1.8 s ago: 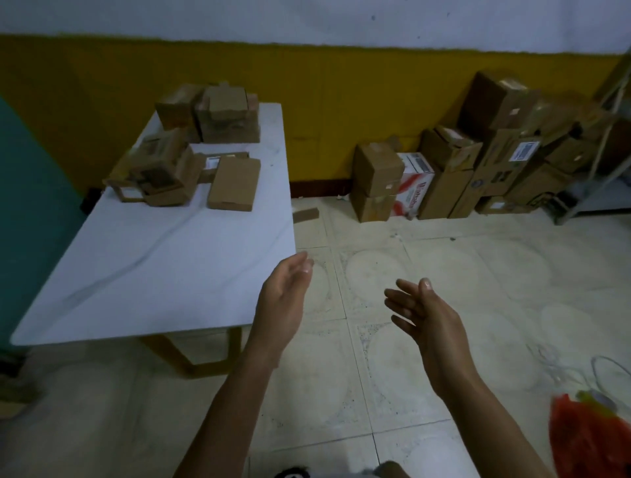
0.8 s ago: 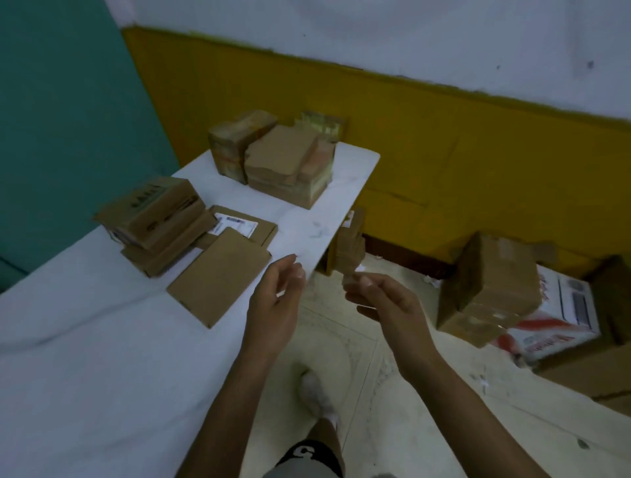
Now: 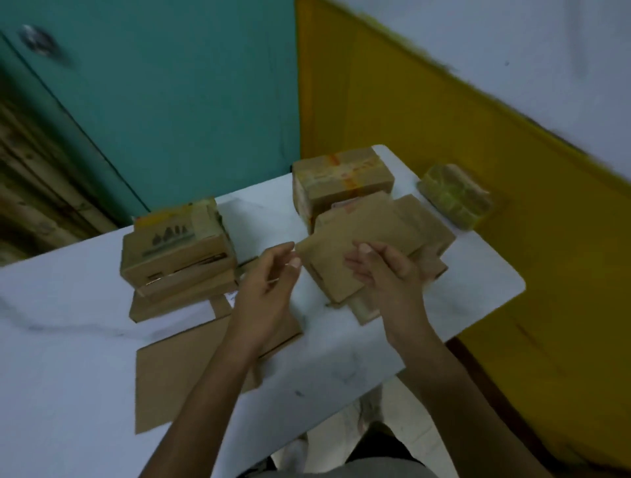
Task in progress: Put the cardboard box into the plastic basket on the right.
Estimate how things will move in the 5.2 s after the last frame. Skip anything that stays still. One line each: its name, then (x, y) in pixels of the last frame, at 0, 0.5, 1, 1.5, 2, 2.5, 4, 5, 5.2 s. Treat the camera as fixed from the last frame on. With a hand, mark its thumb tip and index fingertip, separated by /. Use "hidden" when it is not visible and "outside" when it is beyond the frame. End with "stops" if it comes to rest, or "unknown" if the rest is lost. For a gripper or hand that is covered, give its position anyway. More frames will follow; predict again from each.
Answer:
cardboard box with orange printed tape: (341, 182) (341, 182) (326, 152) (291, 149) (267, 219) (267, 249) (316, 246) outside outside
left hand: (295, 260)/(299, 243) (322, 196)/(295, 194) (308, 168)/(298, 169) (214, 192)/(239, 188) (175, 268)/(168, 263) (63, 345)/(151, 276) (332, 332)/(322, 316) unknown
right hand: (362, 249)/(352, 246) (396, 162)/(400, 157) (388, 154)/(377, 144) (393, 151)/(389, 126) (374, 203)/(360, 187) (337, 176)/(324, 203) (435, 257)/(366, 251) outside unknown

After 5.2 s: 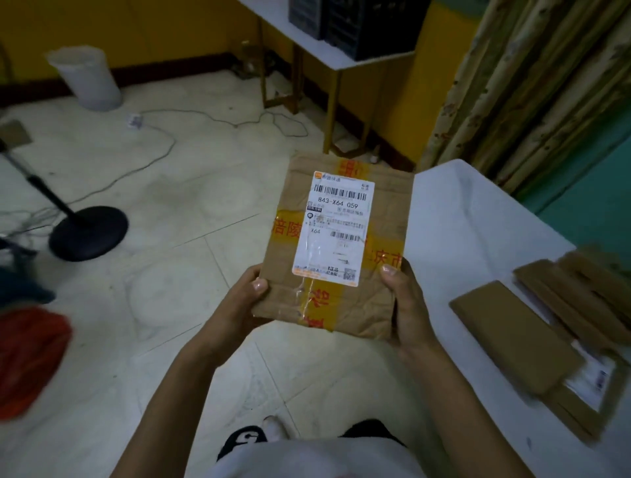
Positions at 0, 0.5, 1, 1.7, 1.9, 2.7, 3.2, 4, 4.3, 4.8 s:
cardboard box with orange printed tape: (335, 243) (215, 167) (192, 57) outside outside outside outside outside outside outside
left hand: (274, 283)/(285, 268) (165, 188)/(186, 194) (159, 62)/(174, 89) outside outside outside outside outside outside outside
right hand: (371, 269)/(366, 251) (241, 181)/(252, 184) (217, 67)/(221, 79) outside/(275, 15) outside/(294, 5) outside outside outside outside outside

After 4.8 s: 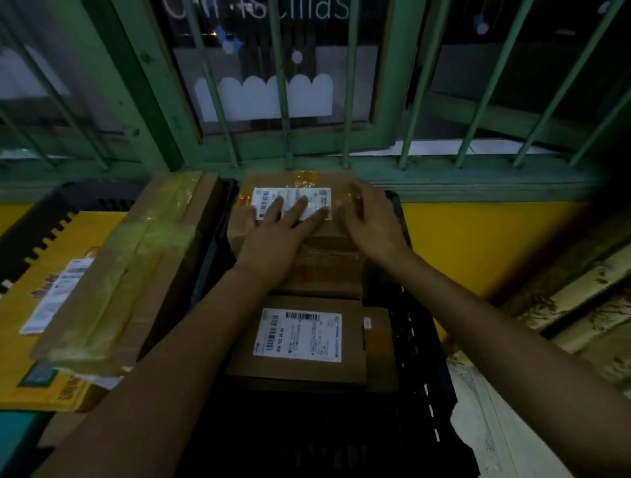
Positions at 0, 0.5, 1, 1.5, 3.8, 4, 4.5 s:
cardboard box with orange printed tape: (296, 225) (276, 227) (351, 307) hidden hidden hidden hidden
left hand: (308, 242)/(322, 199) (310, 244)/(320, 206) outside unknown
right hand: (335, 199)/(346, 182) (325, 267)/(353, 230) outside unknown

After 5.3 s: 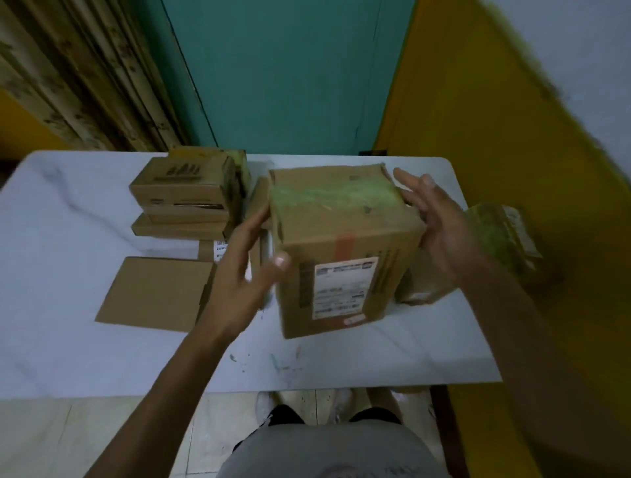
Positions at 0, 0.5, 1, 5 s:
cardboard box with green tape and red stripe: (340, 251) (332, 272) (325, 208) outside
left hand: (290, 252)/(272, 199) (257, 216)/(260, 206) (211, 218)/(230, 219) unknown
right hand: (412, 173)/(386, 174) (367, 216)/(358, 181) (435, 187)/(401, 177) outside

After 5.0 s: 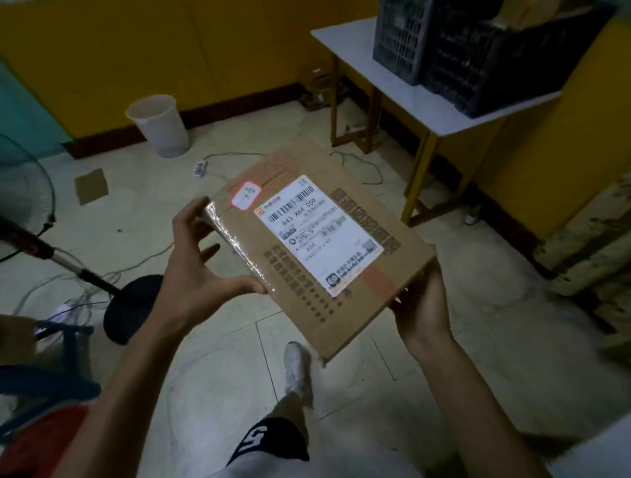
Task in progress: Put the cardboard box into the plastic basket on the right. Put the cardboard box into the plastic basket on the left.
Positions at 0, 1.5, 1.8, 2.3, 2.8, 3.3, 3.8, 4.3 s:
cardboard box with green tape and red stripe: (317, 246) outside outside outside outside outside hidden hidden
left hand: (273, 291)/(214, 189) outside outside outside outside outside (456, 52)/(476, 80) (560, 231)/(560, 312)
right hand: (425, 247)/(391, 240) outside outside outside outside outside (402, 119)/(415, 133) (404, 295)/(421, 366)

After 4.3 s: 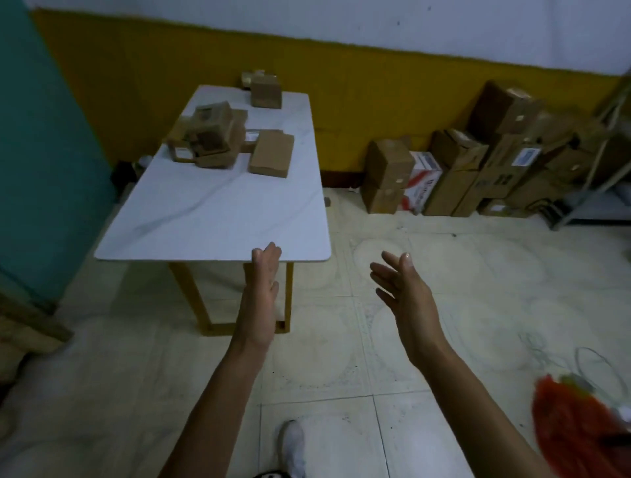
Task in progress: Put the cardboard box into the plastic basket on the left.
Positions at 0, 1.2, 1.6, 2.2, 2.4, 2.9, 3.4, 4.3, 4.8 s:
small cardboard box with yellow tape: (256, 78) (256, 78) (256, 78) (256, 78) (256, 78) (260, 79) (264, 53) (281, 57) (287, 46)
left hand: (258, 247)/(276, 239) (348, 99)/(332, 114) (316, 75)/(304, 88) (285, 52)/(275, 61) (288, 54)/(280, 57) (255, 62)/(246, 70) (250, 46)/(254, 49) (278, 46)/(273, 64) (288, 37)/(286, 43)
right hand: (403, 253)/(380, 249) (391, 103)/(376, 114) (345, 69)/(333, 80) (301, 60)/(295, 67) (296, 60)/(292, 64) (271, 74)/(276, 84) (278, 56)/(278, 54) (297, 45)/(298, 31) (309, 42)/(295, 24)

